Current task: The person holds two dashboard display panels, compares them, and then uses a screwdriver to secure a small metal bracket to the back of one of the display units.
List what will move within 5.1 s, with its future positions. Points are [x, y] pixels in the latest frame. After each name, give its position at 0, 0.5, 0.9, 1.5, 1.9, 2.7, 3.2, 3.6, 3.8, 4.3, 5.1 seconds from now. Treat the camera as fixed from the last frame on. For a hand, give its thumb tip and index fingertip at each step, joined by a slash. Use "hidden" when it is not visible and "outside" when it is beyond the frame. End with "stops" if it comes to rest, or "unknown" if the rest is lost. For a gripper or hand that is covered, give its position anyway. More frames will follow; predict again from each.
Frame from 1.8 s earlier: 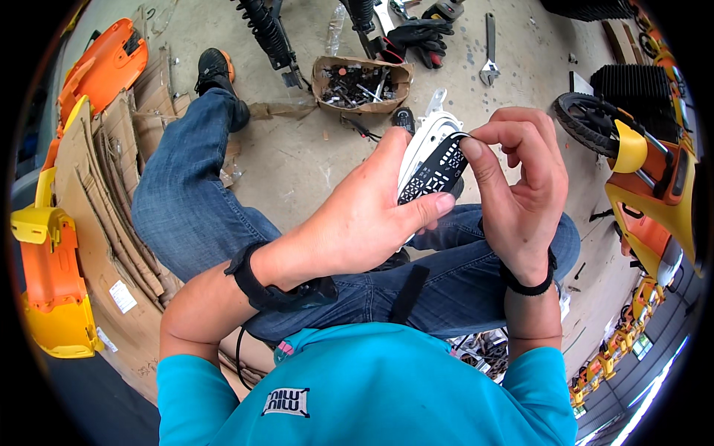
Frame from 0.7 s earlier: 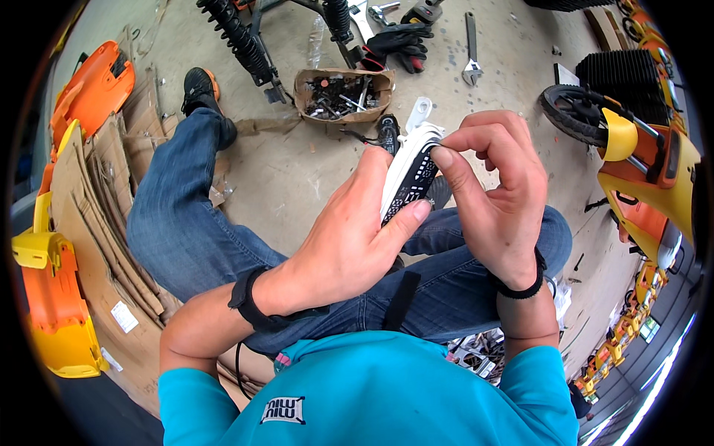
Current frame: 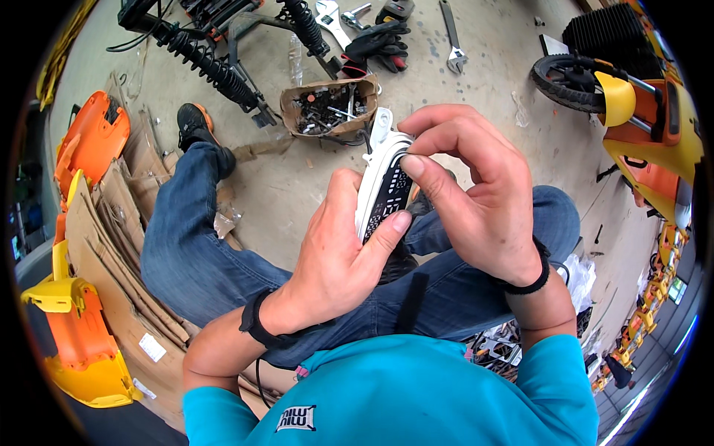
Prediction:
white-framed dashboard display unit: [383, 195] [381, 198] [381, 199] [382, 201] [383, 201] [383, 202] [382, 203] [381, 204] [382, 206] [360, 200] [386, 161]

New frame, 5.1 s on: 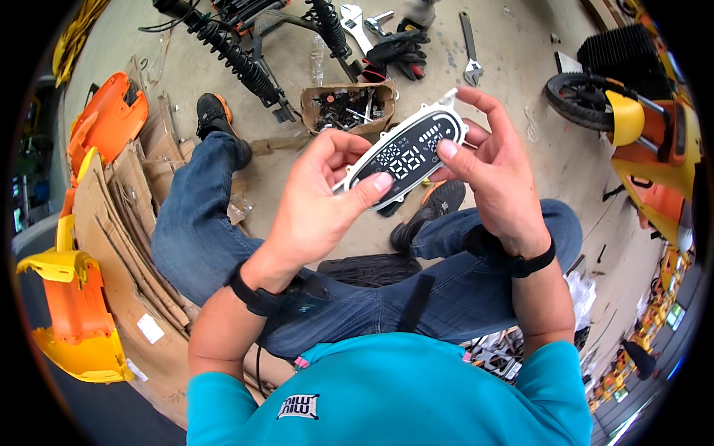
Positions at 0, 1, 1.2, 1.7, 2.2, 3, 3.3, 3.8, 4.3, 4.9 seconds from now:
white-framed dashboard display unit: [404, 158] [400, 137] [394, 151] [407, 176] [410, 183] [399, 193] [397, 196] [401, 200] [400, 202] [417, 141]
left hand: [388, 174]/[369, 146] [390, 160]/[392, 125] [385, 162]/[394, 147] [403, 196]/[391, 180] [403, 195]/[395, 179] [403, 188]/[400, 178] [399, 185]/[394, 184] [398, 190]/[392, 189] [400, 194]/[389, 192] [304, 109]/[326, 108]
right hand: [441, 142]/[442, 100] [397, 168]/[405, 132] [410, 160]/[436, 98] [399, 174]/[416, 121] [421, 148]/[424, 134] [418, 176]/[404, 129] [414, 179]/[406, 143] [416, 181]/[410, 150] [411, 185]/[408, 155] [465, 113]/[454, 101]

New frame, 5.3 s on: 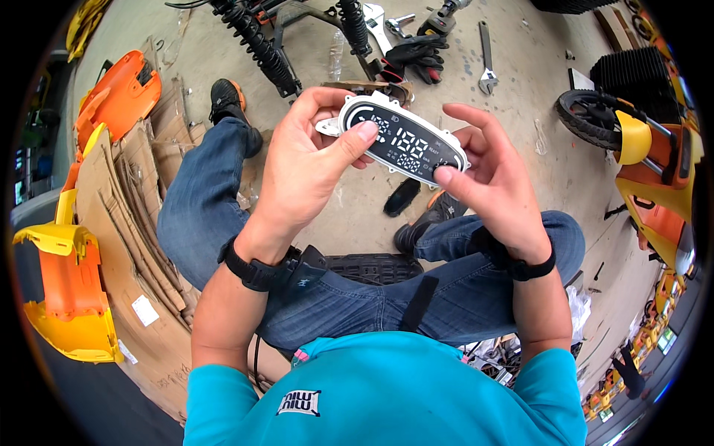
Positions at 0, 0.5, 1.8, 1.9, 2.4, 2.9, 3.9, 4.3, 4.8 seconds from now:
white-framed dashboard display unit: [402, 139] [420, 152] [424, 173] [425, 173] [427, 179] [417, 163] [351, 113] [294, 106] [283, 103]
left hand: [375, 126]/[364, 105] [404, 147]/[402, 127] [422, 206]/[427, 164] [422, 208]/[428, 165] [425, 215]/[428, 169] [419, 205]/[420, 157] [362, 149]/[373, 102] [298, 166]/[314, 80] [265, 126]/[303, 90]
right hand: [444, 162]/[445, 121] [425, 158]/[420, 145] [415, 169]/[441, 138] [420, 160]/[443, 139] [467, 113]/[452, 127] [419, 165]/[435, 111] [484, 99]/[474, 98] [430, 155]/[428, 161] [417, 192]/[426, 190]

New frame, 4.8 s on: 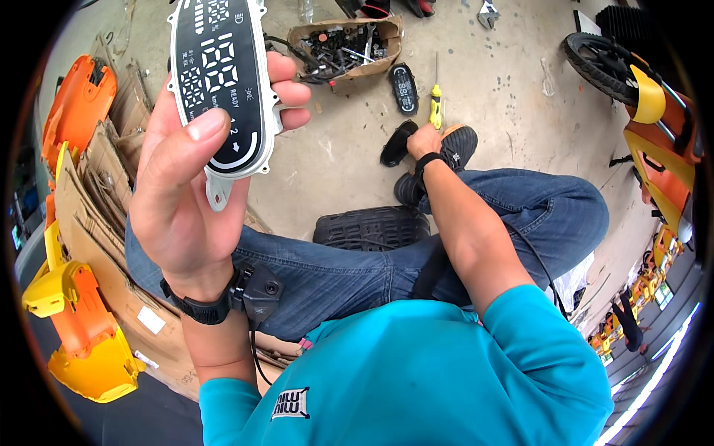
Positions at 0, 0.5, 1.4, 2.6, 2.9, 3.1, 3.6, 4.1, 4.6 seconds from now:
white-framed dashboard display unit: [221, 72] [201, 81] [268, 93] [310, 96] [345, 100] [344, 104] [340, 109] [364, 119] [346, 188]
dark tinted oval display cover: [398, 144] [419, 150] hidden hidden hidden hidden hidden outside [307, 445]
left hand: [193, 120]/[252, 44] [221, 91]/[233, 49] [291, 108]/[315, 76] [276, 72]/[346, 64] [265, 68]/[379, 56] [277, 69]/[394, 64] [276, 68]/[402, 69] [291, 61]/[406, 86] [324, 67]/[442, 103]
right hand: [415, 136]/[424, 133] [420, 109]/[423, 105] [394, 42]/[397, 54] [476, 84]/[439, 62] [472, 92]/[436, 66] [461, 89]/[427, 58] [446, 89]/[416, 59] [465, 176]/[436, 148] [402, 189]/[368, 187]

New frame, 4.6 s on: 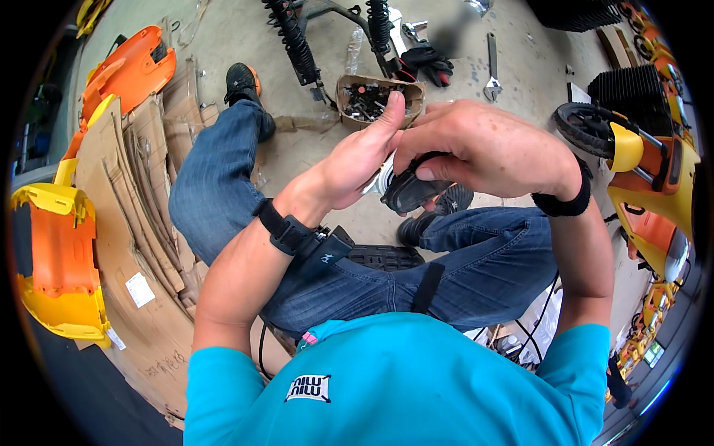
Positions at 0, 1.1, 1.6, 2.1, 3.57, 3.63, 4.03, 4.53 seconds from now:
white-framed dashboard display unit: [385, 175] [390, 128] [392, 120] [412, 130] [419, 128] [415, 127] stops
dark tinted oval display cover: [415, 184] [413, 124] [410, 129] [424, 146] [426, 146] [423, 144] [429, 131] [426, 134]
left hand: [393, 91]/[452, 131] [369, 80]/[437, 102] [417, 131]/[429, 116] [429, 165]/[441, 136] [410, 130]/[432, 129] [409, 131]/[429, 127] [418, 145]/[422, 122] [417, 143]/[425, 124]
right hand: [428, 168]/[408, 162] [444, 111]/[441, 101] [438, 118]/[438, 110] [465, 117]/[451, 95] [458, 131]/[462, 97] [452, 135]/[459, 100] [428, 139]/[445, 114] [424, 140]/[444, 115]

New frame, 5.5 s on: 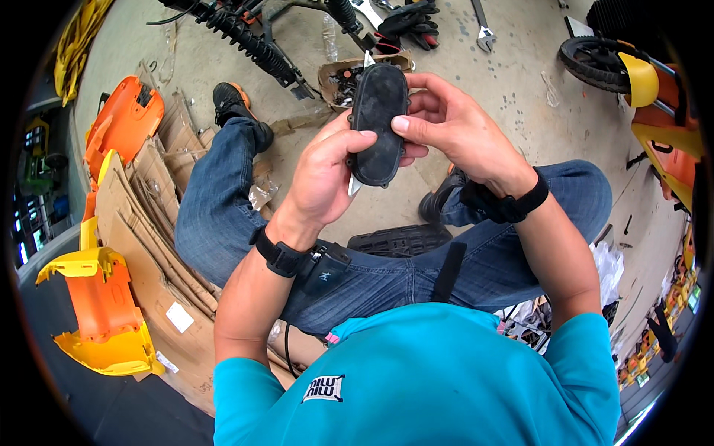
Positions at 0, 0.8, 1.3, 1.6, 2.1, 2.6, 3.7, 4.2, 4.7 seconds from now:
white-framed dashboard display unit: [370, 125] [251, 88] [245, 94] [257, 102] [288, 91] [316, 135] [226, 61] [251, 52] [342, 81]
dark tinted oval display cover: [378, 124] [255, 84] [250, 90] [262, 100] [295, 85] [328, 130] [231, 58] [256, 48] [349, 77]
black work glove with red cuff: [412, 20] [412, 20] [412, 20] [413, 17] [429, 24] [470, 85] [422, 37] stops
black work glove with red cuff: [387, 41] [387, 41] [387, 41] [387, 41] [387, 41] [387, 41] [392, 20] outside [405, 87]
left hand: [372, 130]/[400, 104] [257, 111]/[275, 60] [246, 119]/[262, 76] [261, 126]/[271, 90] [292, 114]/[314, 70] [319, 156]/[360, 96] [226, 79]/[253, 43] [251, 74]/[277, 25] [343, 101]/[365, 60]
right hand: [396, 122]/[390, 86] [446, 61]/[439, 60] [404, 48]/[401, 45] [390, 39]/[390, 35] [458, 3]/outside [507, 49]/[492, 21] [392, 42]/[391, 38] outside [429, 58]/[427, 41]

